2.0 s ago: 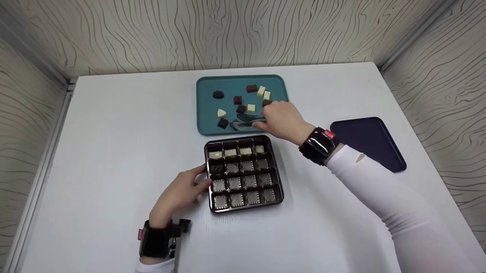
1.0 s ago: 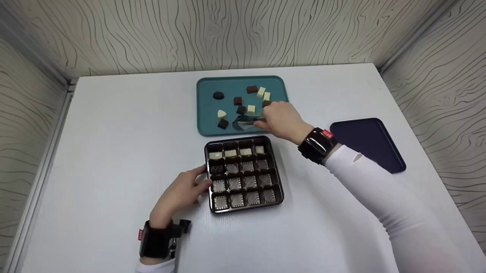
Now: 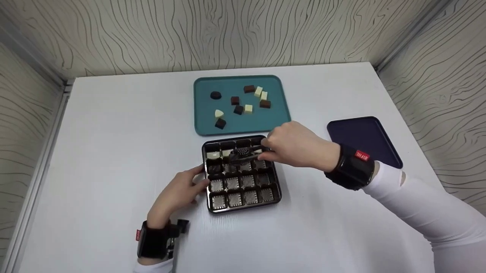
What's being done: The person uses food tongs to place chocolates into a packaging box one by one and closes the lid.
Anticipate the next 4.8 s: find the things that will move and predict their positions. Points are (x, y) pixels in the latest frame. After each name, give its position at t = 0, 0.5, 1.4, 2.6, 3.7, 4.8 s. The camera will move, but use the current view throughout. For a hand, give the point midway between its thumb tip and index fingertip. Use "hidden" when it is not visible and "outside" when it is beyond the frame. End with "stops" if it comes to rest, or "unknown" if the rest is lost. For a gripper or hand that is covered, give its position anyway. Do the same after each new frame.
black food tongs: (249, 153) (241, 158) (232, 162) (250, 126) (233, 120) (248, 125)
dark square chocolate: (220, 123) (220, 123) (220, 123) (220, 123) (220, 123) (232, 126)
right hand: (275, 163) (267, 165) (249, 168) (271, 138) (251, 131) (271, 137)

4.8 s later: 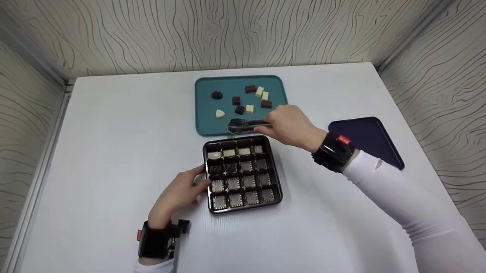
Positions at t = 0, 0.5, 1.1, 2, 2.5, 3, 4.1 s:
black food tongs: (249, 125) (265, 150) (260, 157) (250, 161) (251, 160) (269, 136) (251, 107)
dark square chocolate: (233, 126) (245, 154) (247, 162) stops
right hand: (272, 138) (291, 161) (285, 166) (269, 166) (272, 165) (291, 145) (269, 120)

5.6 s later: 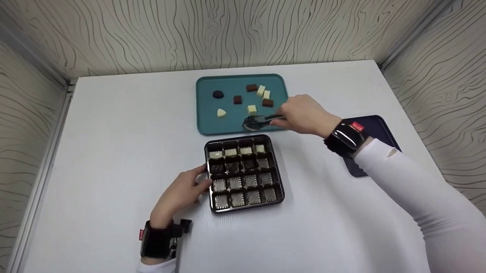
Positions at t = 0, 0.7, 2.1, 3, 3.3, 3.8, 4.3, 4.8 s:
black food tongs: (263, 121) (280, 152) (266, 158) (273, 132) (273, 116) (271, 114) (264, 106) (264, 115)
dark square chocolate: (248, 124) (264, 158) (265, 162) stops
right hand: (287, 131) (306, 159) (284, 162) (299, 142) (294, 130) (290, 126) (283, 119) (283, 126)

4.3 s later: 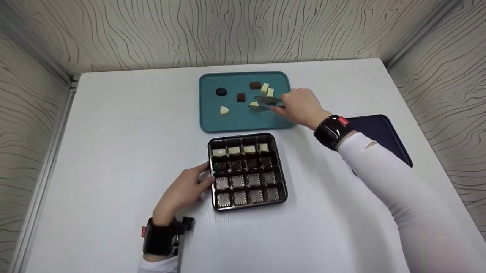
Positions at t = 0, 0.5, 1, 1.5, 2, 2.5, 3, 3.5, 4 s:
black food tongs: (268, 104) (267, 113) (265, 113) (264, 113) (251, 149) (238, 173) (227, 176) (220, 185) (223, 183)
white square chocolate: (254, 105) (251, 114) (251, 114) (250, 114) (234, 151) (223, 177) (221, 180) stops
right hand: (287, 117) (287, 125) (284, 124) (284, 126) (279, 159) (264, 180) (250, 182) (236, 181) (241, 181)

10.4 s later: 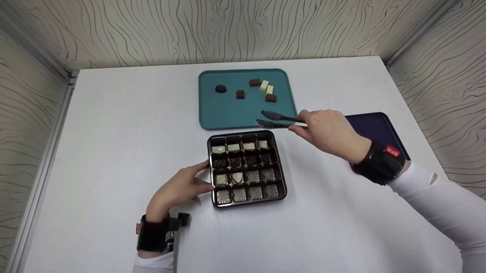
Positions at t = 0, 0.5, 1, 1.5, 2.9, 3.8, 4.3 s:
black food tongs: (281, 121) (282, 91) (277, 90) (267, 98) (273, 145) (266, 169) (257, 176)
white rectangular chocolate: (270, 89) (270, 89) (265, 88) (256, 96) (255, 147) (253, 175) (252, 176)
right hand: (304, 133) (303, 107) (295, 103) (287, 110) (301, 155) (294, 175) (279, 171)

